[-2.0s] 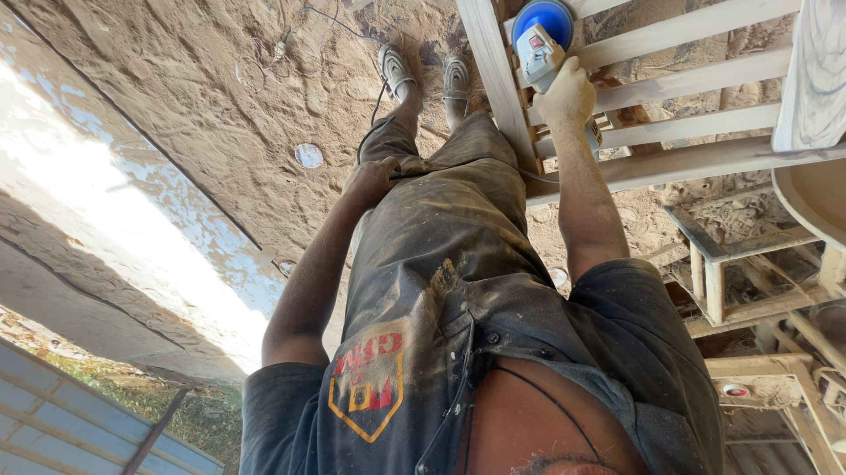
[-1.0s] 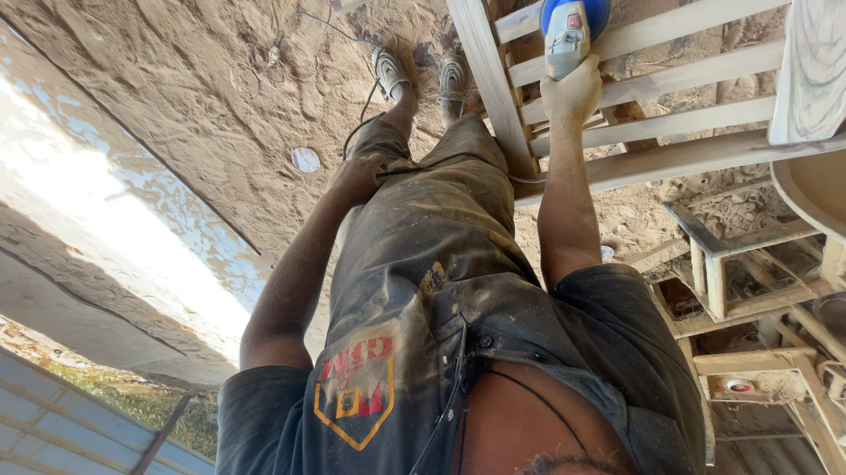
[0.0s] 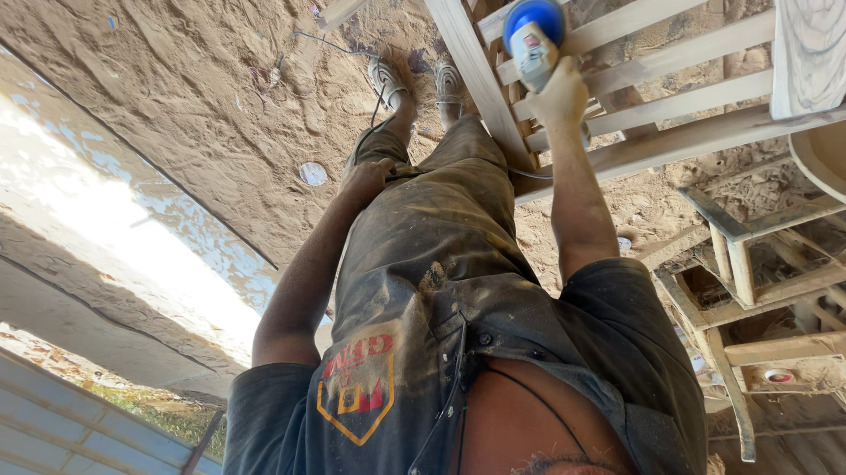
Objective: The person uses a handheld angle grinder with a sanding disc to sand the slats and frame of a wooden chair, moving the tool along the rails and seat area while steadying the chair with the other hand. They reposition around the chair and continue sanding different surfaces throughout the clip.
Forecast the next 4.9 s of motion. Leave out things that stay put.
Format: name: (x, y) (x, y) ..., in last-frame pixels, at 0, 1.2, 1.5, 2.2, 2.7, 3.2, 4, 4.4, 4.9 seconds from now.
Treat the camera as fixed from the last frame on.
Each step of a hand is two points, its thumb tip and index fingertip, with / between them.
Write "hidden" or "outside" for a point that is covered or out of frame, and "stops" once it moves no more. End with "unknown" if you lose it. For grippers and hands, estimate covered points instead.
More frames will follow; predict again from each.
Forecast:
angle grinder with blue sanding disc: (538, 63) (677, 3) (693, 7) (585, 45) (684, 25) (546, 47) (516, 54) (522, 61) (570, 92)
black power cord: (394, 175) (387, 136) (393, 130) (383, 128) (382, 110) (317, 123) outside hidden hidden
left hand: (394, 180)/(393, 171) (419, 182)/(412, 167) (422, 176)/(414, 162) (419, 176)/(410, 162) (405, 170)/(399, 153) (331, 135)/(324, 119) outside outside (531, 47)/(569, 46)
right hand: (530, 95)/(560, 63) outside (677, 3)/outside (568, 77)/(606, 54) (650, 34)/(694, 15) (513, 72)/(549, 53) (522, 50)/(518, 34) (518, 41)/(521, 41) (591, 65)/(587, 71)

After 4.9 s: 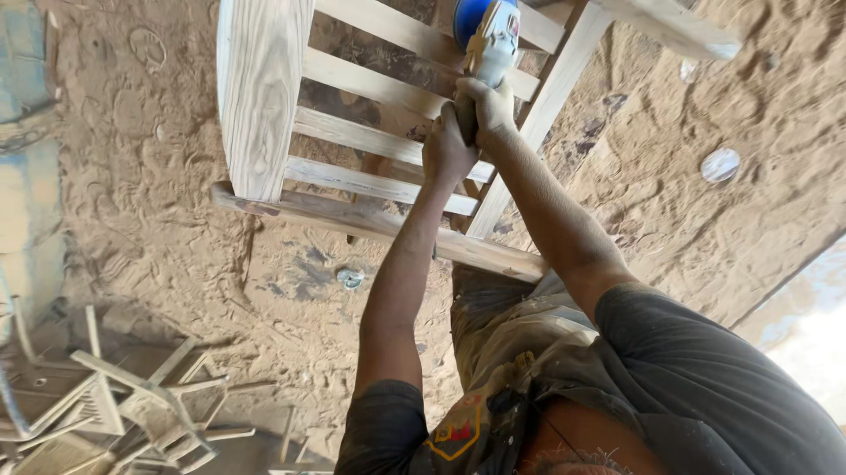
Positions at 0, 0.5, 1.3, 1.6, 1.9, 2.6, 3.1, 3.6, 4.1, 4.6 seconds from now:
angle grinder with blue sanding disc: (488, 59) (546, 57) (471, 48) (408, 19) (483, 61) (394, 8) (491, 60) (440, 36) (500, 65) (366, 81)
black power cord: hidden hidden (425, 226) (421, 216) hidden hidden hidden hidden hidden (387, 247)
left hand: (478, 131)/(455, 99) (513, 130)/(497, 74) (457, 131)/(430, 83) (437, 94)/(399, 68) (473, 137)/(453, 107) (439, 68)/(390, 51) (489, 139)/(461, 110) (463, 102)/(430, 78) (485, 142)/(461, 107) (399, 138)/(361, 116)
right hand: (455, 75)/(461, 67) (523, 47)/(527, 46) (441, 55)/(448, 49) (381, 41)/(395, 18) (452, 74)/(462, 66) (367, 25)/outside (459, 87)/(467, 73) (418, 59)/(425, 39) (469, 85)/(476, 74) (339, 94)/(351, 71)

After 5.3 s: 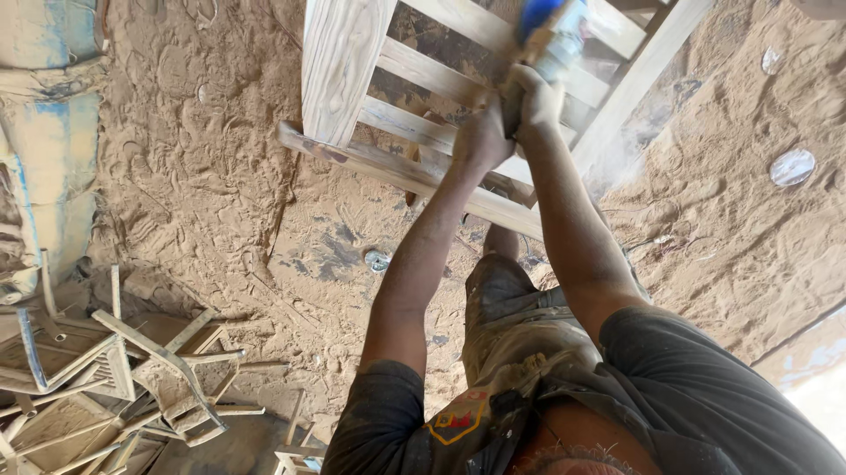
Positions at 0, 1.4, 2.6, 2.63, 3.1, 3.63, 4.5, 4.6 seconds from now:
angle grinder with blue sanding disc: (546, 55) (572, 73) (478, 34) (484, 40) (554, 67) (593, 78) (568, 77) (553, 69)
left hand: (515, 133)/(497, 97) (556, 144)/(535, 115) (499, 110)/(462, 83) (504, 115)/(471, 88) (528, 144)/(509, 100) (558, 143)/(545, 104) (530, 148)/(514, 98) (523, 144)/(504, 99)
right hand: (517, 62)/(520, 52) (544, 88)/(552, 79) (454, 60)/(465, 41) (464, 67)/(474, 50) (524, 82)/(530, 70) (565, 82)/(567, 77) (542, 86)/(544, 81) (528, 77)/(530, 72)

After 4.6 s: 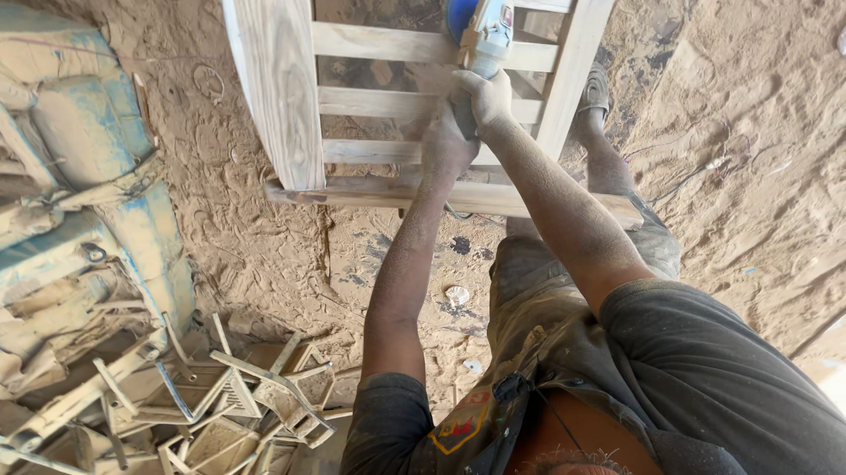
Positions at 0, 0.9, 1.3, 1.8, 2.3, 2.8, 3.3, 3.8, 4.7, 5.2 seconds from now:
angle grinder with blue sanding disc: (482, 50) (526, 83) (502, 105) (397, 93) (459, 91) (384, 91) (385, 79) (471, 105) (508, 99) (427, 112)
left hand: (481, 129)/(449, 92) (499, 155)/(482, 116) (487, 172)/(466, 134) (430, 156)/(397, 136) (467, 163)/(441, 139) (428, 149)/(389, 133) (420, 132)/(387, 120) (460, 174)/(440, 143) (487, 173)/(467, 134) (453, 185)/(419, 167)
right hand: (456, 70)/(460, 62) (499, 92)/(503, 87) (476, 121)/(482, 115) (377, 124)/(387, 105) (432, 124)/(440, 106) (372, 127)/(378, 100) (360, 108)/(373, 84) (439, 118)/(444, 114) (475, 109)/(483, 103) (409, 150)/(410, 132)

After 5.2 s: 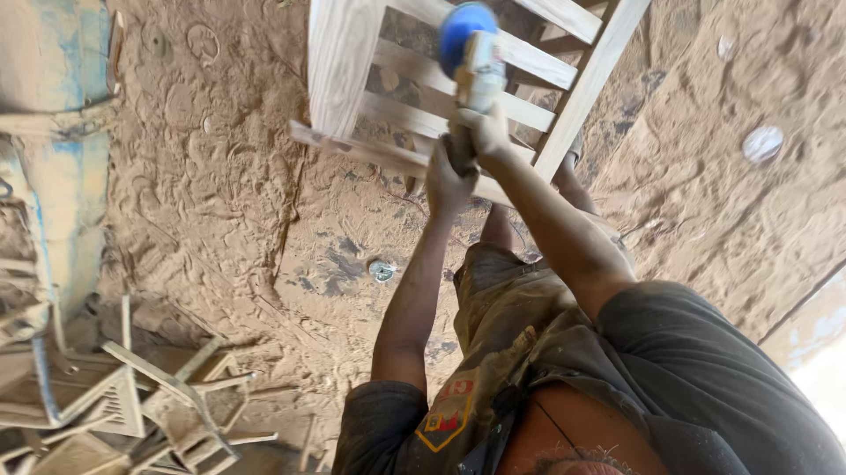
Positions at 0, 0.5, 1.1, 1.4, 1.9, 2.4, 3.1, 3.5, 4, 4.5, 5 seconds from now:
angle grinder with blue sanding disc: (476, 84) (647, 140) (523, 211) (411, 214) (327, 194) (339, 200) (370, 208) (381, 216) (522, 251) (586, 286) (580, 282)
black power cord: hidden (479, 256) (435, 308) hidden hidden hidden hidden hidden (445, 311) (478, 307) (484, 307)
left hand: (478, 162)/(451, 138) (429, 292)/(428, 288) (386, 306)/(377, 305) (434, 304)/(424, 258) (368, 250)/(348, 238) (364, 259)/(346, 240) (380, 268)/(365, 247) (405, 272)/(382, 252) (508, 309)/(495, 282) (552, 327)/(547, 296) (549, 330)/(538, 302)
right hand: (454, 112)/(458, 98) (623, 166)/(621, 137) (512, 221)/(509, 208) (404, 233)/(409, 215) (308, 222)/(318, 206) (312, 223)/(322, 213) (344, 233)/(353, 222) (364, 242)/(376, 225) (502, 269)/(511, 258) (570, 290)/(577, 285) (558, 290)/(564, 285)

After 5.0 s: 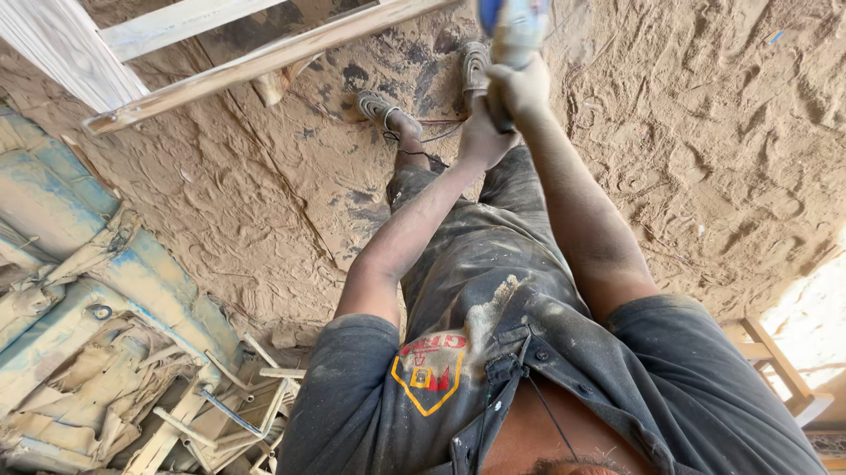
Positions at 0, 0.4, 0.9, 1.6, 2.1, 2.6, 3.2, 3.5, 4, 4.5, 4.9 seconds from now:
angle grinder with blue sanding disc: (516, 40) (474, 59) (328, 108) (195, 145) (441, 24) (394, 35) (522, 6) (515, 34) (436, 64) (526, 49) outside
black power cord: (423, 154) (404, 163) hidden hidden (380, 173) (382, 171) (409, 162) (384, 166) (354, 182) (432, 174) (443, 166)
left hand: (520, 129)/(493, 106) (483, 140)/(456, 115) (372, 178)/(341, 157) (270, 188)/(234, 180) (489, 103)/(465, 83) (455, 108)/(445, 91) (533, 111)/(507, 83) (506, 134)/(493, 109) (445, 154)/(413, 117) (429, 187)/(427, 185) (411, 199)/(408, 198)
right hand: (489, 71)/(499, 61) (453, 85)/(462, 70) (319, 143)/(325, 121) (193, 173)/(201, 153) (428, 46)/(448, 41) (384, 69)/(394, 53) (497, 44)/(505, 34) (493, 58)/(488, 49) (424, 82)/(418, 73) (546, 24)/(502, 18) outside

